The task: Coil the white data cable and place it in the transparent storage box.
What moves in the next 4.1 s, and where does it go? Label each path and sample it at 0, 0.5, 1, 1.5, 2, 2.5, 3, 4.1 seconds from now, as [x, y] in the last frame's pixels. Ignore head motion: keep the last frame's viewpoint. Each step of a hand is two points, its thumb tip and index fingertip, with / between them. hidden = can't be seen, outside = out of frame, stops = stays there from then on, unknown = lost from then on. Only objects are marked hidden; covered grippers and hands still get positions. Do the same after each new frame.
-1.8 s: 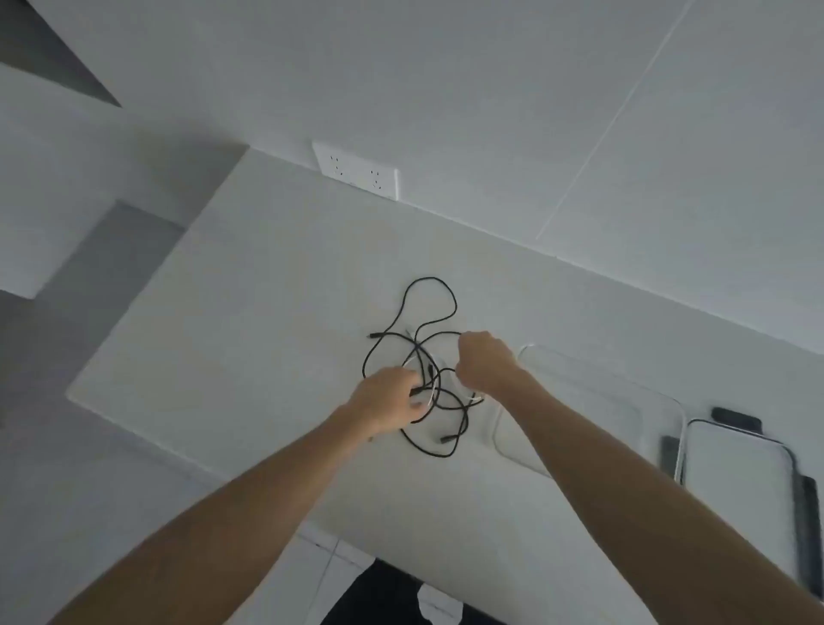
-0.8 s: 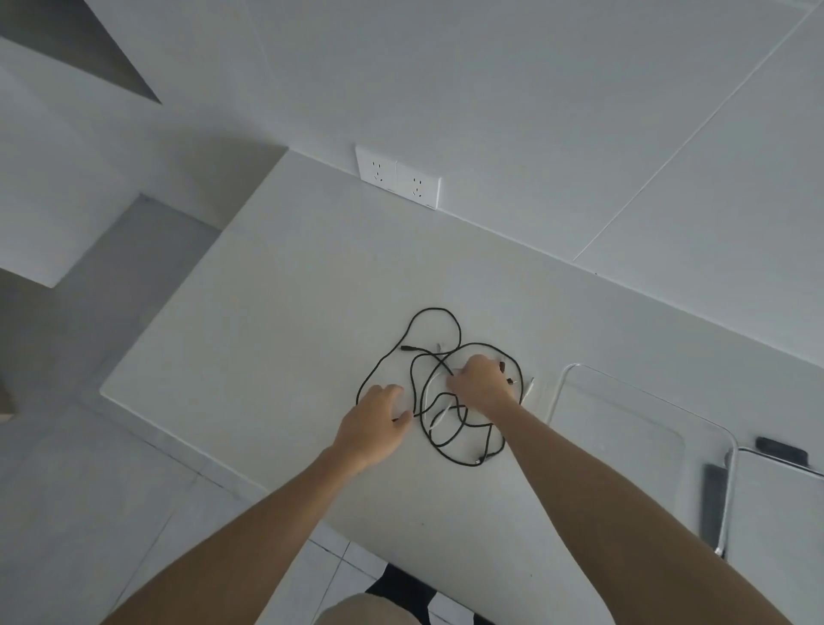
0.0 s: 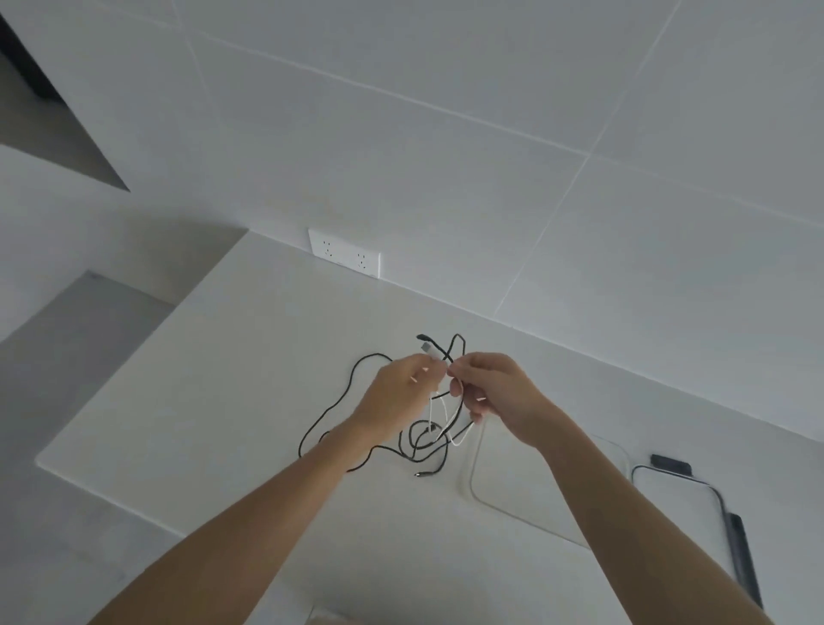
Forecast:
white data cable: [445, 410] [458, 411] [525, 354] [570, 349] [648, 423] [701, 421] [657, 400] [659, 394]
black cable with small plugs: [436, 406] [443, 405] [446, 425] stops
left hand: [443, 362]/[441, 387] [407, 355]/[401, 352] [442, 271]/[478, 291] [476, 273]/[503, 298] [627, 295]/[653, 314] [711, 307]/[751, 339] [669, 362]/[677, 407] [644, 351]/[682, 383]
right hand: [450, 368]/[450, 381] [478, 381]/[479, 396] [520, 274]/[503, 296] [586, 188]/[572, 197] [637, 357]/[630, 377] [674, 415]/[681, 468] [681, 366]/[726, 373] [656, 414]/[655, 445]

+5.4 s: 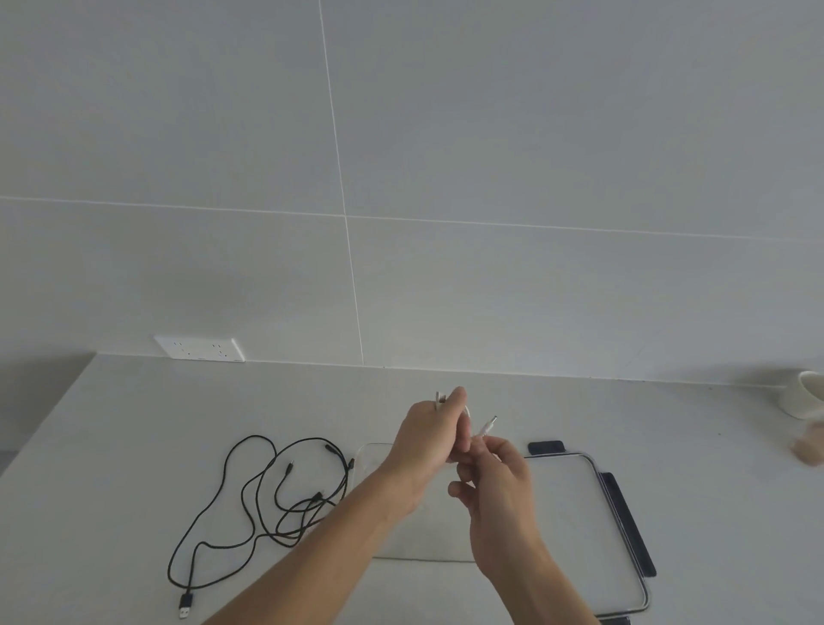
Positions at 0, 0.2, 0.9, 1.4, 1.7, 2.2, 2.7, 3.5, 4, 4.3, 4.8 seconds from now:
white data cable: [465, 432] [460, 431] [451, 425] [453, 432] [451, 445] [462, 448] [453, 443] [457, 460] [450, 467] [442, 469] [440, 502]
left hand: [464, 396]/[468, 439] [452, 386]/[452, 430] [443, 379]/[434, 416] [446, 396]/[441, 435] [453, 414]/[453, 451] [463, 412]/[448, 446] [454, 406]/[440, 424] [460, 415]/[444, 461] [454, 426]/[441, 470] [447, 431]/[432, 459] [428, 493]/[430, 503]
right hand: [470, 442]/[463, 445] [486, 428]/[477, 433] [484, 431]/[481, 433] [466, 454]/[444, 454] [458, 431]/[451, 448] [485, 432]/[472, 441] [465, 445]/[449, 453] [472, 434]/[470, 447] [458, 439]/[447, 467] [456, 468]/[451, 474] [456, 500]/[451, 499]

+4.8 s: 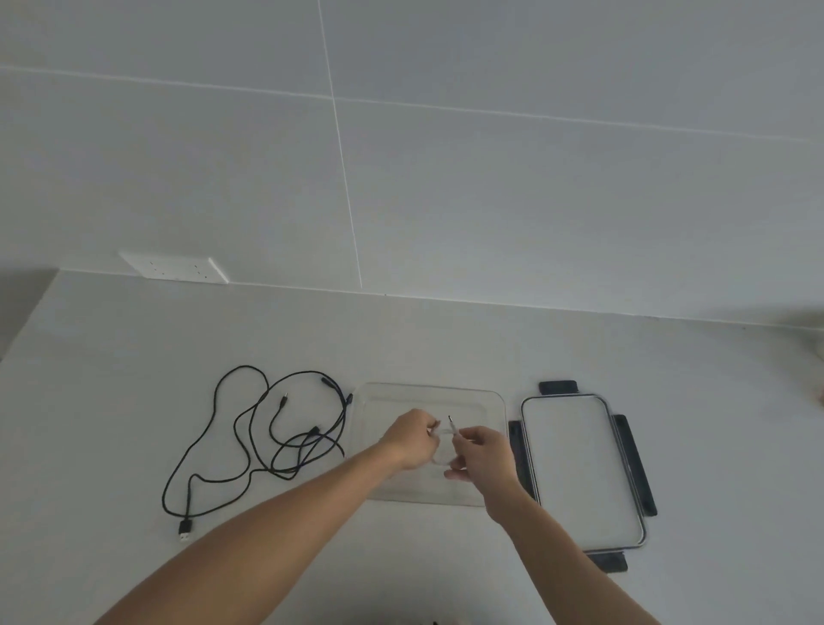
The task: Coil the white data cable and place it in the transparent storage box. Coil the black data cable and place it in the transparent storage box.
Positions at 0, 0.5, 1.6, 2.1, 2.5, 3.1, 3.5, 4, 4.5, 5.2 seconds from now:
white data cable: [443, 445] [456, 425] [470, 433] stops
long black USB cable: [225, 447] [225, 447] [225, 447] [214, 459] [189, 448] [232, 398] [310, 442] [286, 458] [188, 387] [242, 389]
left hand: [430, 436]/[432, 447] [450, 419]/[447, 425] [272, 424]/[269, 414] [186, 528]/[176, 536] [140, 495]/[150, 492] [136, 337]/[185, 321] [258, 334]/[306, 318] [256, 379]/[335, 418] [81, 324]/[150, 307] [206, 351]/[275, 382]
right hand: [460, 444]/[454, 442] [465, 436]/[456, 436] [306, 416]/[298, 416] [220, 485]/[236, 471] [172, 407]/[188, 427] [248, 458]/[242, 485] [321, 496]/[331, 520] [280, 362]/[310, 391] [160, 408]/[168, 452] [211, 295]/[242, 327]

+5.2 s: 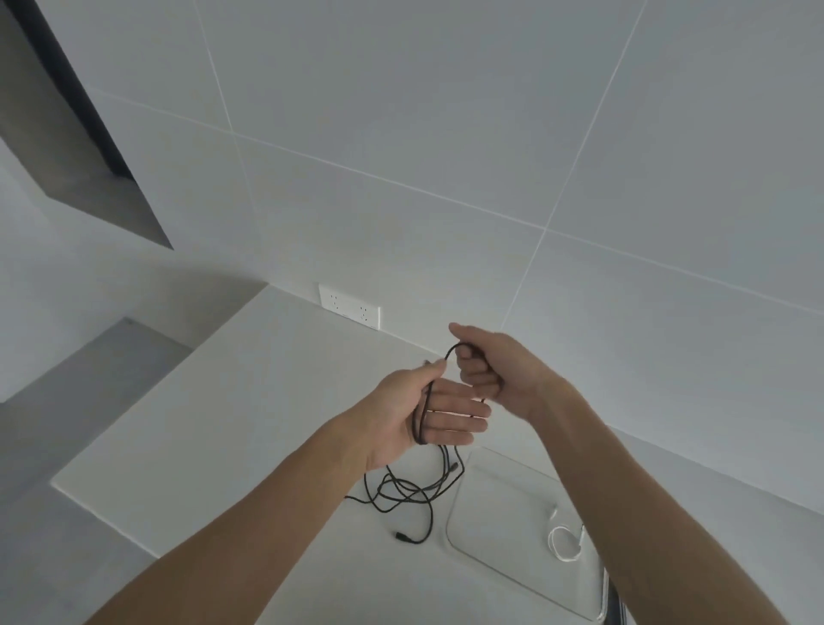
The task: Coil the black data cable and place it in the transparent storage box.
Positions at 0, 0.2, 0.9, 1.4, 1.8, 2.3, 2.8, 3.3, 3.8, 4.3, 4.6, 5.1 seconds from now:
long black USB cable: [430, 402] [417, 389] [424, 390] [429, 354] [466, 373] [469, 410] [502, 397] [521, 426] [512, 424] [518, 427] [523, 423] [511, 408]
left hand: [444, 362]/[472, 402] [410, 340]/[441, 371] [442, 347]/[468, 380] [430, 305]/[448, 328] [471, 320]/[496, 336] [473, 367]/[501, 400] [505, 353]/[534, 366] [528, 387]/[543, 409] [515, 383]/[523, 411] [517, 376]/[527, 409] [520, 373]/[518, 404] [500, 369]/[510, 386]
right hand: [450, 328]/[469, 355] [428, 351]/[422, 378] [450, 351]/[469, 368] [436, 371]/[422, 391] [470, 419]/[504, 460] [492, 373]/[492, 402] [504, 436]/[539, 484] [539, 416]/[533, 448] [537, 422]/[521, 449] [547, 421]/[536, 442] [548, 417]/[542, 438] [548, 454]/[537, 455]

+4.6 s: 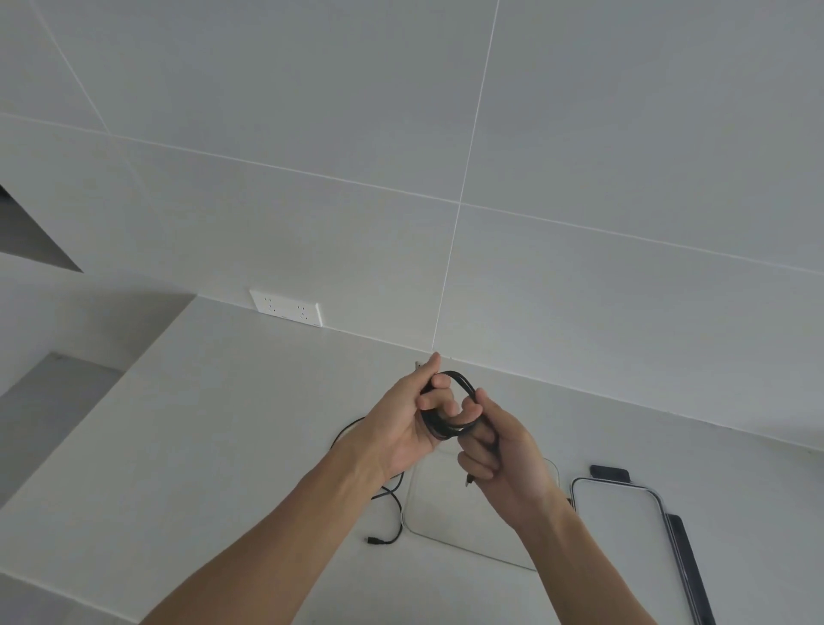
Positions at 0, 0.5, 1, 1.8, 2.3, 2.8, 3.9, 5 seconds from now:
long black USB cable: [449, 405] [438, 391] [461, 397] [464, 418] [464, 416] [462, 405] [455, 420] [472, 440]
left hand: [443, 355]/[441, 387] [425, 354]/[434, 370] [446, 359]/[453, 374] [450, 376]/[454, 395] [456, 377]/[461, 395] [449, 369]/[452, 386] [449, 384]/[454, 405] [483, 400]/[468, 415]
right hand: [475, 394]/[470, 417] [479, 431]/[469, 433] [542, 430]/[538, 423] [466, 422]/[461, 433] [495, 388]/[475, 412] [543, 382]/[525, 384] [462, 400]/[462, 403] [485, 426]/[479, 439]

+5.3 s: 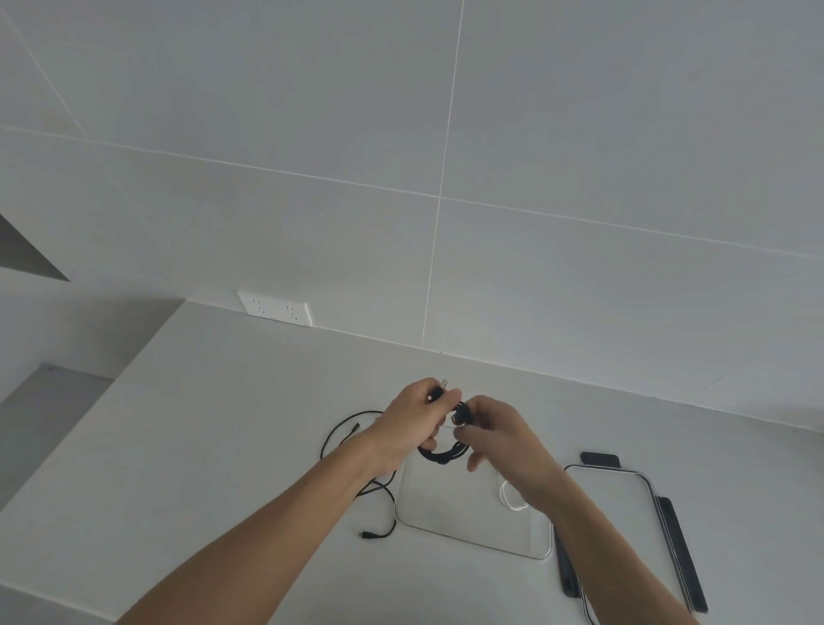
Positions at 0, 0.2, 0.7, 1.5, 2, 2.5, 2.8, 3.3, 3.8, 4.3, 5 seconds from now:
white data cable: [512, 496] [512, 496] [512, 496] [512, 496] [512, 496] [512, 496] [512, 496] [516, 485] [512, 485] [506, 478] [514, 480]
long black USB cable: [445, 432] [447, 442] [461, 443] [467, 487] [481, 504] [495, 513] stops
left hand: [458, 391]/[445, 407] [460, 404]/[443, 417] [467, 407]/[457, 425] [464, 476]/[474, 473] [474, 497]/[484, 493] [482, 508]/[493, 510] [492, 485]/[491, 476] [515, 484]/[515, 480] [514, 482]/[502, 489] [512, 472]/[510, 481] [506, 472]/[500, 480]
right hand: [462, 433]/[458, 430] [460, 429]/[467, 419] [483, 408]/[476, 417] [474, 489]/[480, 498] [496, 515]/[495, 526] [527, 520]/[521, 525] [531, 510]/[526, 510] [516, 504]/[513, 490] [506, 506]/[507, 486] [519, 484]/[519, 481] [516, 505]/[518, 491]

